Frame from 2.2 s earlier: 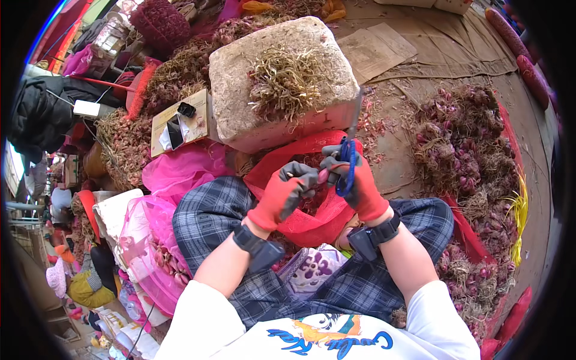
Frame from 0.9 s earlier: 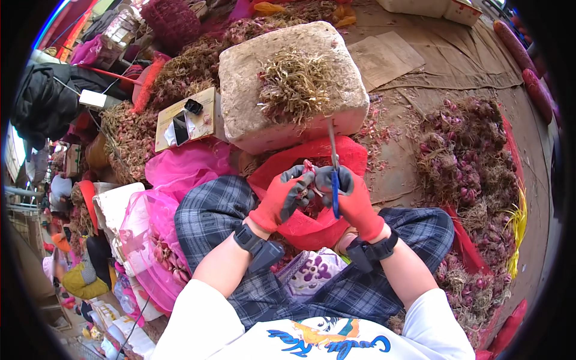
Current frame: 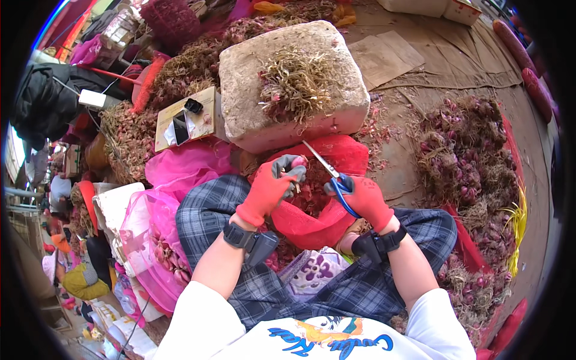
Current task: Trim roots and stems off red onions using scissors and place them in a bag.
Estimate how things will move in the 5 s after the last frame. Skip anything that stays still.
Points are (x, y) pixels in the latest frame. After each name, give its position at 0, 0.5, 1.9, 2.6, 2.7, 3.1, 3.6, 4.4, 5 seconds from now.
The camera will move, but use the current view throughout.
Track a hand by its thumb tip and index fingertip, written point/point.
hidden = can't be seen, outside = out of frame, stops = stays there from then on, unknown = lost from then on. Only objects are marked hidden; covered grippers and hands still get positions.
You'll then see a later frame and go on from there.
blue-handled scissors: (334, 175) (333, 180) (343, 182) (341, 165) (342, 160) (335, 186) (326, 167) (327, 189) (318, 215)
small bunch of red onions: (297, 165) (296, 164) (305, 165) (161, 263) (167, 259) hidden hidden (273, 214) (272, 210)
left hand: (302, 170)/(307, 164) (301, 172)/(303, 165) (303, 164)/(311, 163) (161, 262)/(158, 253) (159, 258)/(159, 245) (289, 207)/(282, 189) (306, 201)/(309, 194) (264, 214)/(280, 209) (270, 218)/(264, 199)
right hand: (330, 192)/(341, 190) (331, 192)/(343, 180) (337, 194)/(346, 194) (343, 184)/(351, 170) (344, 180)/(348, 167) (321, 195)/(314, 191) (317, 192)/(316, 197) (320, 200)/(315, 194) (317, 235)/(326, 216)

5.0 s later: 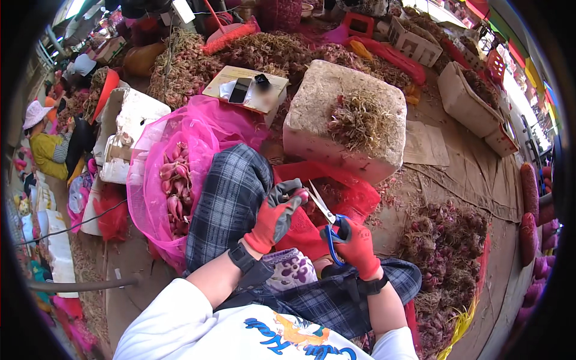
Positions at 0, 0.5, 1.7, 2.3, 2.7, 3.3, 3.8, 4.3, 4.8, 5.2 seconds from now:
blue-handled scissors: (331, 220) (331, 224) (347, 207) (371, 183) (356, 156) (349, 160) (351, 160) (369, 168) (361, 174) (361, 176)
red onion with dry stem: hidden hidden hidden hidden (336, 131) (327, 127) (336, 130) (342, 184) (350, 179) (339, 148)
left hand: (297, 200)/(298, 183) (297, 203)/(298, 185) (179, 173)/(172, 154) (346, 138)/(340, 129) (343, 137)/(339, 129) (326, 124)/(325, 123) (328, 130)/(336, 125) (340, 175)/(341, 179) (345, 168)/(354, 172) (338, 159)/(339, 147)
right hand: (323, 234)/(335, 224) (330, 236)/(339, 228) (339, 217)/(351, 213) (365, 192)/(374, 191) (351, 162)/(353, 175) (347, 167)/(339, 175) (350, 169)/(344, 177) (353, 180)/(350, 180) (352, 180)/(355, 171) (349, 191)/(359, 183)

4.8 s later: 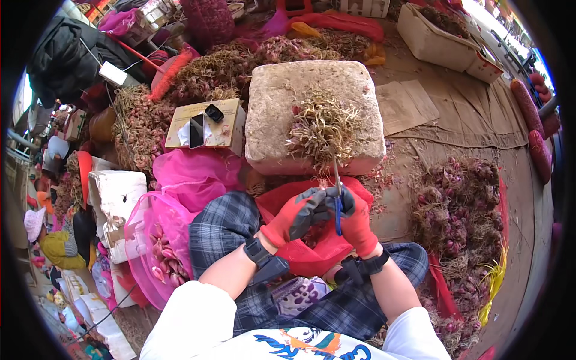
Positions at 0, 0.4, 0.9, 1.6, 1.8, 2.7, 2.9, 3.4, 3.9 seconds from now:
blue-handled scissors: (338, 193) (339, 194) (333, 206) (336, 206) (342, 203) (346, 189) (355, 189) (355, 205) (363, 184)
red onion with dry stem: (328, 202) (305, 172) (310, 181) (314, 182) (310, 177) (323, 208) (332, 197) (333, 189) (334, 183)
left hand: (318, 193)/(331, 190) (308, 185)/(305, 171) (310, 194)/(311, 178) (312, 191)/(315, 182) (305, 179)/(312, 180) (317, 201)/(319, 214) (325, 198)/(323, 203) (333, 208)/(334, 203) (334, 195)/(330, 192)
right hand: (330, 202)/(331, 192) (330, 216)/(340, 201) (325, 222)/(336, 210) (332, 224)/(341, 210) (333, 222)/(343, 209) (334, 210)/(328, 209) (345, 207)/(336, 203) (341, 210)/(339, 203) (346, 199)/(344, 192)

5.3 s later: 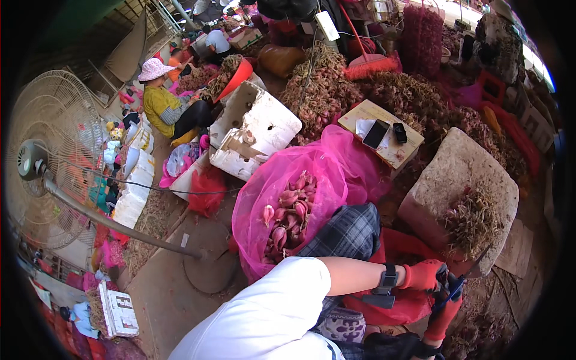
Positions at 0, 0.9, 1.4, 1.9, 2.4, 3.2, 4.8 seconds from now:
left hand: (435, 290)/(441, 279) (438, 274)/(442, 274) (440, 283)/(445, 284) (435, 282)/(442, 275) (440, 274)/(445, 273) (440, 283)/(445, 277) (438, 281)/(439, 277)

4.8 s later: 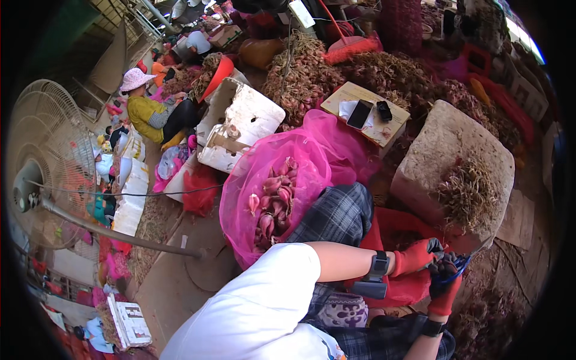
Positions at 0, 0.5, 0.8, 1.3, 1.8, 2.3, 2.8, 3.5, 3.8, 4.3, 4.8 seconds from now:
blue-handled scissors: (466, 261) (464, 256) (448, 253) (452, 257) (466, 255) (470, 254) (454, 225) (455, 210) (450, 207) (449, 212) (449, 207)
red onion with dry stem: hidden hidden (345, 230) (270, 202) hidden hidden hidden hidden hidden hidden hidden
left hand: (437, 256)/(437, 253) (434, 245)/(442, 238) (332, 234)/(345, 221) (276, 208)/(274, 187) (374, 204)/(383, 187) (443, 164)/(443, 151) (432, 160)/(432, 160) (436, 158)/(440, 158) (435, 163)/(438, 163) (434, 167)/(438, 161) (435, 168)/(442, 161)
right hand: (449, 262)/(448, 257) (458, 259)/(459, 248) (438, 258)/(437, 259) (442, 264)/(440, 265) (456, 262)/(453, 259) (459, 259)/(459, 263) (444, 231)/(446, 233) (455, 220)/(446, 217) (449, 217)/(441, 215) (445, 219)/(437, 220) (450, 212)/(436, 223)

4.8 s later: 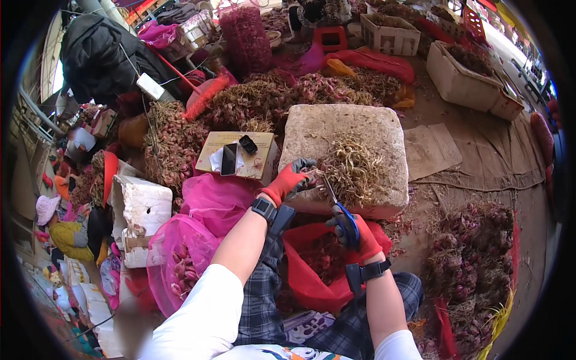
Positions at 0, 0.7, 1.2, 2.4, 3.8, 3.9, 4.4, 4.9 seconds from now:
blue-handled scissors: (337, 204) (332, 205) (335, 206) (361, 220) (366, 243) (359, 246) (367, 248) (365, 250)
red onion cluster with stems: (314, 176) (308, 171) (314, 172) (342, 236) (344, 247) (343, 247) (349, 252) (354, 250)
left hand: (310, 175)/(315, 164) (309, 174)/(311, 163) (311, 169)/(314, 164) (332, 230)/(337, 226) (338, 247)/(341, 242) (337, 248)/(339, 242) (340, 254)/(342, 242) (348, 255)/(342, 244)
right hand: (339, 209)/(333, 224) (334, 215)/(327, 226) (338, 208)/(329, 223) (357, 230)/(350, 235) (352, 254)/(349, 253) (350, 262)/(346, 263) (354, 266)/(348, 264) (353, 264)/(352, 262)

